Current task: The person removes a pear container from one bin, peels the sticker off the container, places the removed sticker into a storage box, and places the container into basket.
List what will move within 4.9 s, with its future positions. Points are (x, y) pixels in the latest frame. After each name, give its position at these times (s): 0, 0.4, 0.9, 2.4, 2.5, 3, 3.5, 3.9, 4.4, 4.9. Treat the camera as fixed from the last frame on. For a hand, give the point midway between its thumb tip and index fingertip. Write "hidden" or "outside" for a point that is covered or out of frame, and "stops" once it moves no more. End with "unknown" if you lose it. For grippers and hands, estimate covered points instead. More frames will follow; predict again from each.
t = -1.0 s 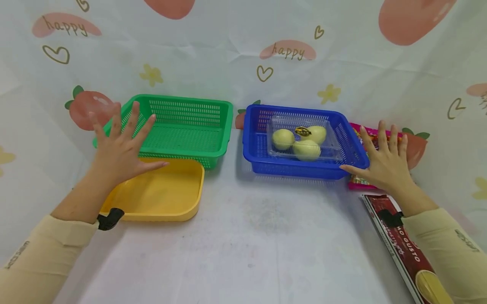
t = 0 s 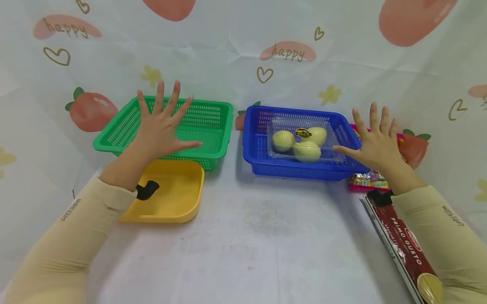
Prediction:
clear plastic container of pears: (304, 142) (304, 142) (304, 142) (304, 142) (303, 141) (297, 142) (294, 141) (295, 139) (299, 135) (302, 131)
black and yellow fruit sticker: (304, 133) (304, 133) (304, 133) (304, 133) (303, 132) (299, 133) (295, 131) (297, 129) (301, 126) (302, 121)
left hand: (192, 121) (218, 109) (236, 100) (252, 119) (252, 121) (248, 128) stops

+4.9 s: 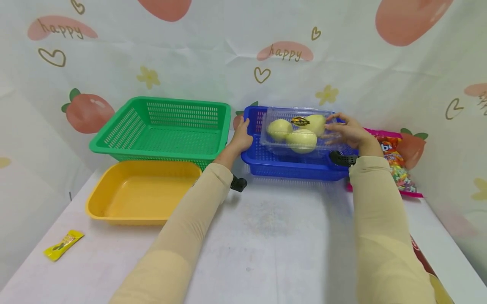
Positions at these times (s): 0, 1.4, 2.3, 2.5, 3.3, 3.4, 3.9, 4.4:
clear plastic container of pears: (299, 131) (303, 124) (290, 138) (283, 151) (266, 206) (265, 210) (261, 225) (260, 226)
black and yellow fruit sticker: (300, 121) (303, 112) (290, 126) (281, 139) (264, 195) (263, 199) (260, 214) (257, 216)
left hand: (246, 127) (271, 102) (250, 111) (240, 124) (221, 183) (220, 189) (219, 204) unknown
right hand: (325, 123) (330, 116) (324, 129) (317, 142) (301, 197) (299, 203) (292, 217) (289, 219)

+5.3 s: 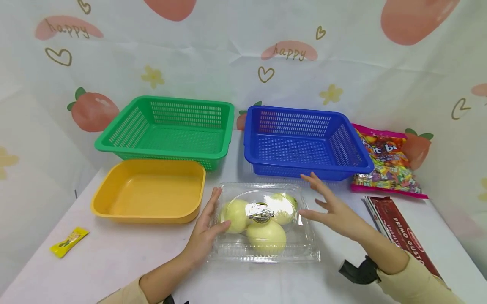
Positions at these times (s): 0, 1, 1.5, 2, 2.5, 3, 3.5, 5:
right hand: (299, 194) (249, 209) (253, 210) (255, 209) (254, 208) (252, 210) (253, 210) (257, 207)

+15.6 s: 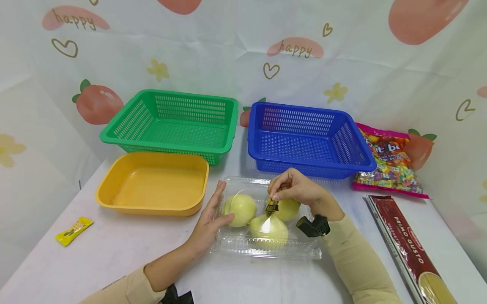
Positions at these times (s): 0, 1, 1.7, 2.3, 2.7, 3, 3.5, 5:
black and yellow fruit sticker: (272, 206) (274, 202) (276, 186) (274, 181) (268, 176) (255, 170) (222, 156) (164, 163)
right hand: (271, 199) (272, 190) (274, 179) (271, 176) (267, 171) (254, 165) (223, 151) (165, 156)

